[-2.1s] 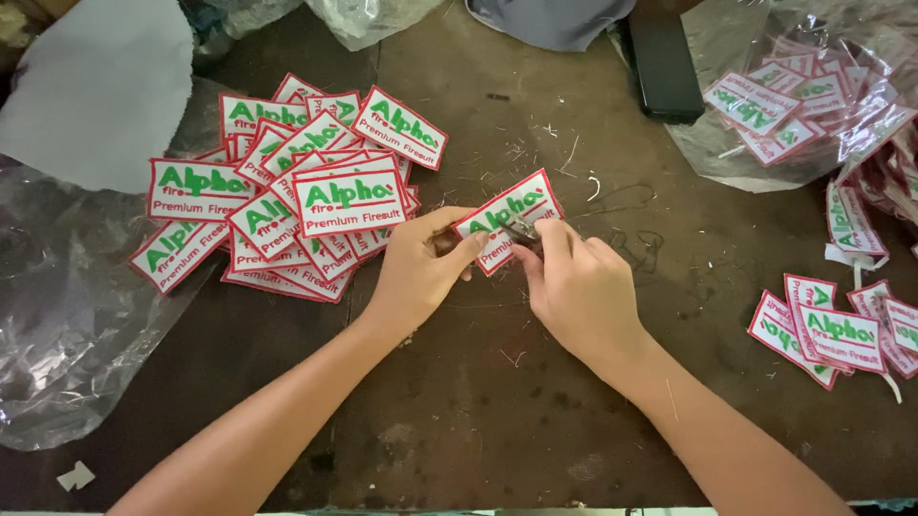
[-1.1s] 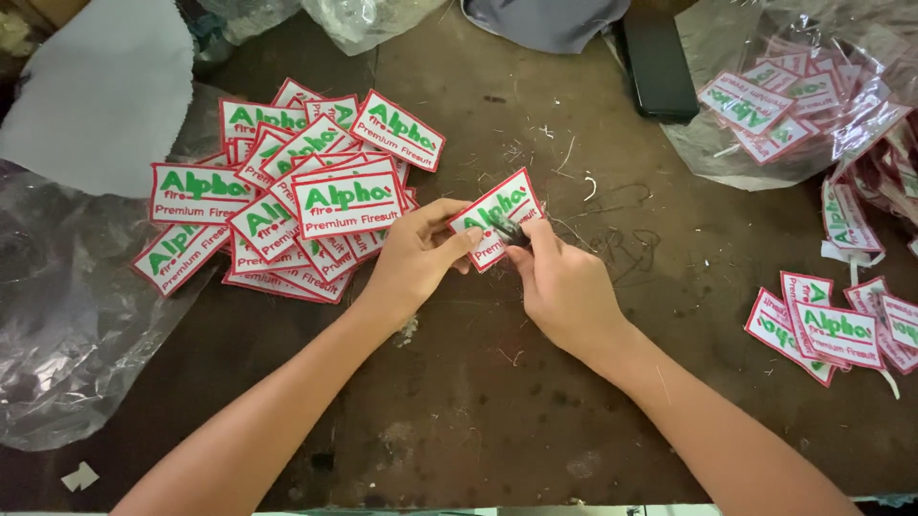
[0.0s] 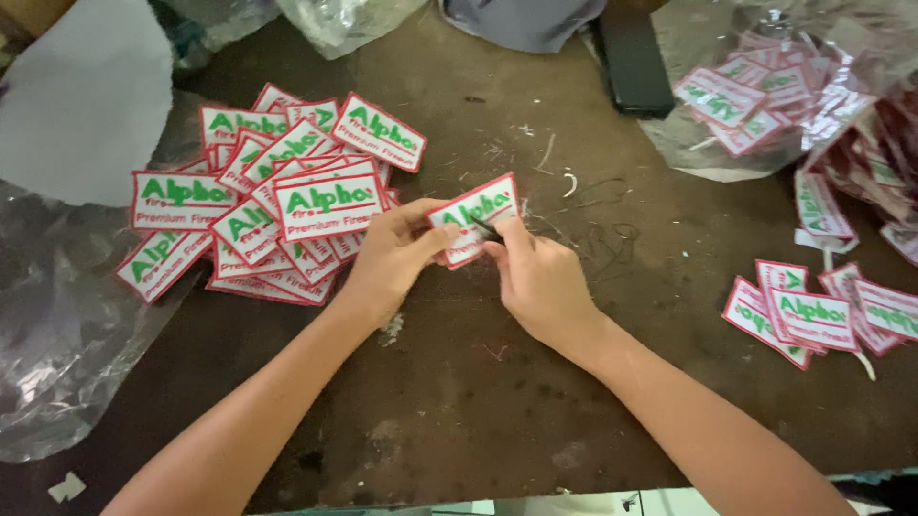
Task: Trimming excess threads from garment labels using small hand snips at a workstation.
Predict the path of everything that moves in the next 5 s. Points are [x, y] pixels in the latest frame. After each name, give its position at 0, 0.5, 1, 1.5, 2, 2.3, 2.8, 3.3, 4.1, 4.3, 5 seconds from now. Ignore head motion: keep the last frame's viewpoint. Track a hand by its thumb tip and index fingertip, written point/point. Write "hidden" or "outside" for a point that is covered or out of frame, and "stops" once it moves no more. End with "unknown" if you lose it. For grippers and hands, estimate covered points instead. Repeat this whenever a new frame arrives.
small metal thread snips: [489, 231] [535, 193] [452, 152] [526, 174] [593, 176] [566, 193] [518, 217] [518, 212] [524, 209] [509, 209] [519, 215]
red-bordered Alpha label: [475, 221] [370, 187] [357, 197] [344, 207] stops
red-bordered Alpha label: [815, 320] [815, 320] [815, 320] [848, 302] [514, 226] [489, 188] [483, 174] [488, 181] [490, 175] [515, 187] [532, 184]
left hand: [459, 231]/[462, 206] [299, 159]/[321, 106] [720, 234]/[764, 197] [818, 310]/[812, 295] [493, 234]/[480, 236] [456, 200]/[468, 205] [450, 189]/[460, 188] [481, 208]/[476, 196] [464, 196]/[474, 184] [465, 195]/[486, 188] [492, 216]/[500, 197]
right hand: [489, 248]/[500, 240] [526, 215]/[551, 211] [503, 169]/[500, 161] [521, 193]/[534, 168] [571, 177]/[592, 164] [549, 206]/[569, 185] [508, 237]/[529, 214] [519, 232]/[526, 219] [514, 229]/[533, 208] [513, 228]/[527, 205] [511, 234]/[543, 214]

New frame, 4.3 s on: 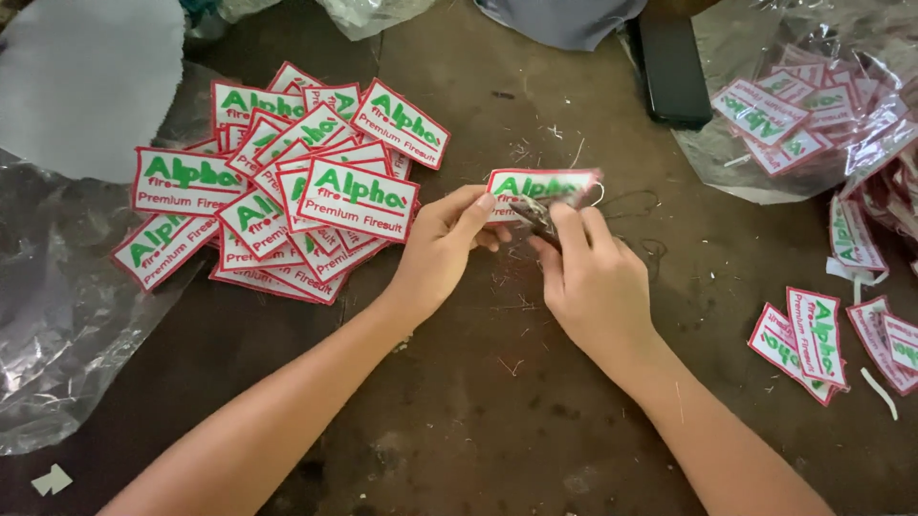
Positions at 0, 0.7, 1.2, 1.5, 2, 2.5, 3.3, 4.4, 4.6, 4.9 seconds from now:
small metal thread snips: [535, 216] [544, 223] [554, 215] [543, 222] [539, 228] [535, 226] [593, 221] [562, 220] [571, 214] [592, 201]
red-bordered Alpha label: [542, 193] [565, 193] [565, 198] [554, 191] [563, 202] [561, 200] [537, 221] [538, 211] [544, 225] [535, 218]
left hand: [489, 198]/[511, 192] [517, 224]/[527, 204] [516, 225]/[522, 204] [504, 212]/[507, 197] [510, 226]/[517, 208] [507, 220]/[513, 204] [513, 228]/[516, 211] [509, 230]/[517, 202] [516, 241]/[522, 209] [506, 231]/[516, 205]
right hand: [537, 237]/[554, 214] [534, 242]/[570, 224] [550, 236]/[573, 228] [537, 242]/[560, 233] [541, 246]/[559, 238] [534, 244]/[555, 237] [568, 219]/[579, 237] [545, 238]/[574, 228] [548, 234]/[575, 222] [588, 218]/[588, 215]

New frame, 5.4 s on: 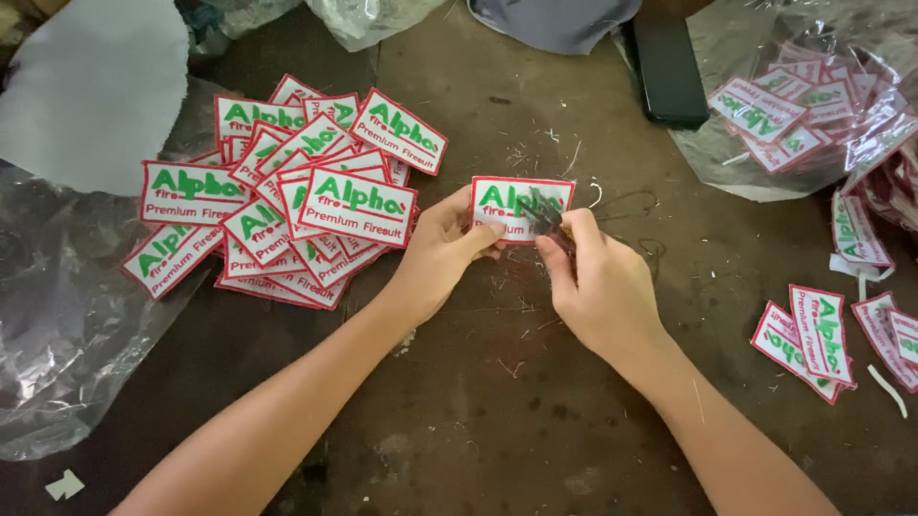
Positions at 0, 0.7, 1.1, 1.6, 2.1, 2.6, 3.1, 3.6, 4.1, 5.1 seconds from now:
red-bordered Alpha label: [521, 211] [520, 218] [515, 219] [515, 226] [514, 243] [512, 244] [516, 246] [512, 245] [515, 243] [507, 256]
left hand: [503, 225]/[505, 195] [499, 230]/[506, 204] [497, 231]/[505, 205] [497, 238]/[505, 209] [489, 244]/[512, 220] [490, 245]/[506, 222] [494, 244]/[506, 223] [491, 244]/[502, 221] [492, 240]/[503, 214] [487, 241]/[504, 224]

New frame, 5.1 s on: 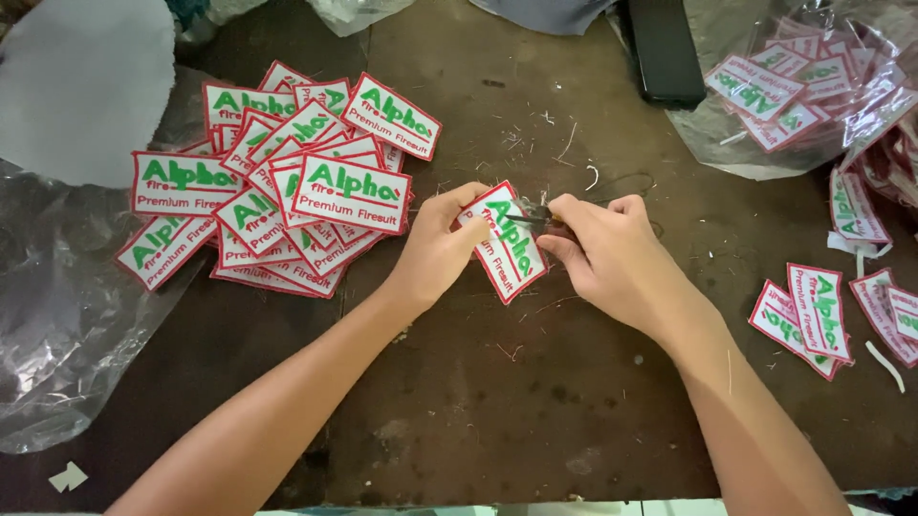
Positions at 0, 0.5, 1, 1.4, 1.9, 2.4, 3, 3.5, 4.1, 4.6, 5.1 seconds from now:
small metal thread snips: [539, 221] [544, 212] [580, 194] [535, 209] [542, 208] [538, 212] [538, 209] [536, 207] [555, 240] [594, 205] [648, 163]
red-bordered Alpha label: [503, 241] [505, 232] [527, 199] [526, 190] [528, 191] [531, 189] [531, 178] [527, 162] [517, 159] [531, 188] [501, 180]
left hand: [484, 226]/[500, 209] [485, 216]/[500, 205] [502, 209]/[506, 192] [488, 190]/[504, 181] [489, 193]/[503, 183] [501, 204]/[512, 189] [498, 201]/[507, 187] [492, 193]/[497, 175] [487, 189]/[489, 170] [496, 198]/[501, 175] [501, 205]/[495, 187]
right hand: [541, 242]/[553, 232] [548, 230]/[565, 231] [560, 217]/[587, 205] [534, 235]/[560, 233] [531, 228]/[561, 224] [528, 233]/[556, 226] [538, 230]/[560, 233] [530, 239]/[561, 234] [523, 250]/[563, 233] [549, 212]/[561, 222] [611, 167]/[592, 193]

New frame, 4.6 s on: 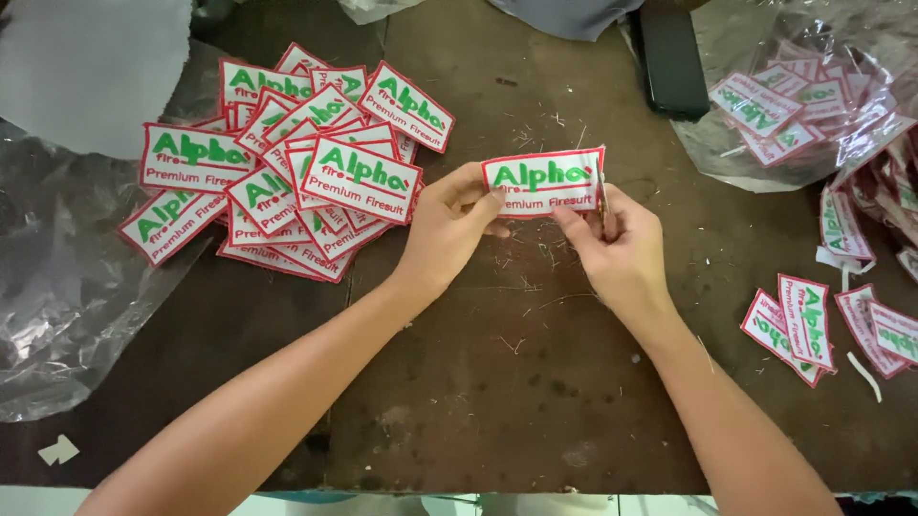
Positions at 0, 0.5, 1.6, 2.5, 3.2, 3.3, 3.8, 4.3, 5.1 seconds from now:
small metal thread snips: [602, 204] [656, 167] [576, 195] [570, 192] [546, 210] [545, 211] [554, 216] [549, 217] [561, 213]
red-bordered Alpha label: [542, 183] [513, 174] [489, 149] [504, 156] [491, 149] [492, 150] [484, 153] [501, 157] [502, 162]
left hand: [508, 191]/[514, 169] [513, 199]/[506, 181] [506, 198]/[504, 196] [512, 204]/[514, 207] [505, 194]/[509, 195] [506, 194]/[510, 199] [504, 194]/[508, 202] [509, 202]/[513, 193] [512, 201]/[522, 206]
right hand: [558, 208]/[569, 219] [621, 169]/[600, 193] [559, 207]/[583, 184] [566, 213]/[580, 197] [544, 234]/[561, 213] [545, 233]/[561, 217] [553, 234]/[571, 218] [549, 235]/[567, 224] [555, 226]/[577, 216]

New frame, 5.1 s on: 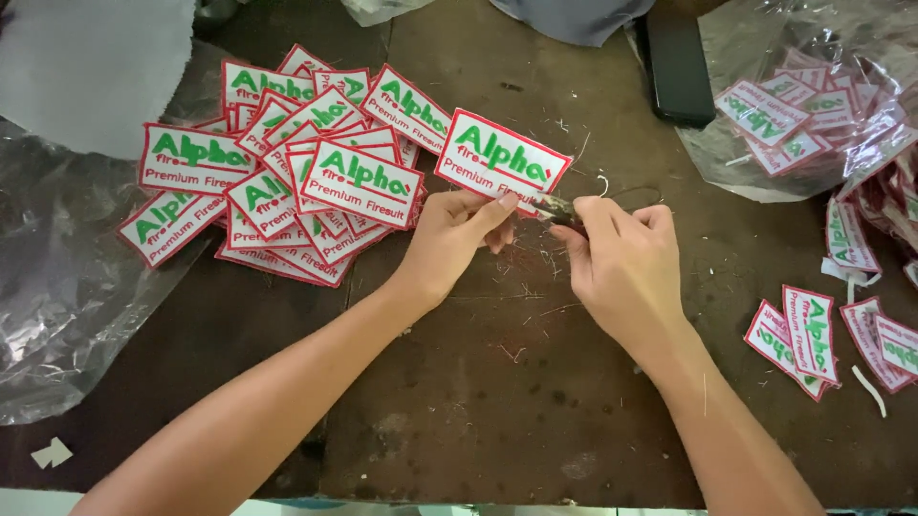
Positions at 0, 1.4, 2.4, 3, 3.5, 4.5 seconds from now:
left hand: [511, 201]/[521, 206] [526, 221]/[523, 227] [515, 215]/[512, 222] [513, 216]/[513, 219] [517, 219]/[518, 225] [512, 216]/[510, 222]
right hand: [554, 227]/[577, 218] [556, 225]/[584, 205] [562, 220]/[587, 201] [558, 224]/[584, 201] [556, 226]/[578, 210] [573, 217]/[583, 216]

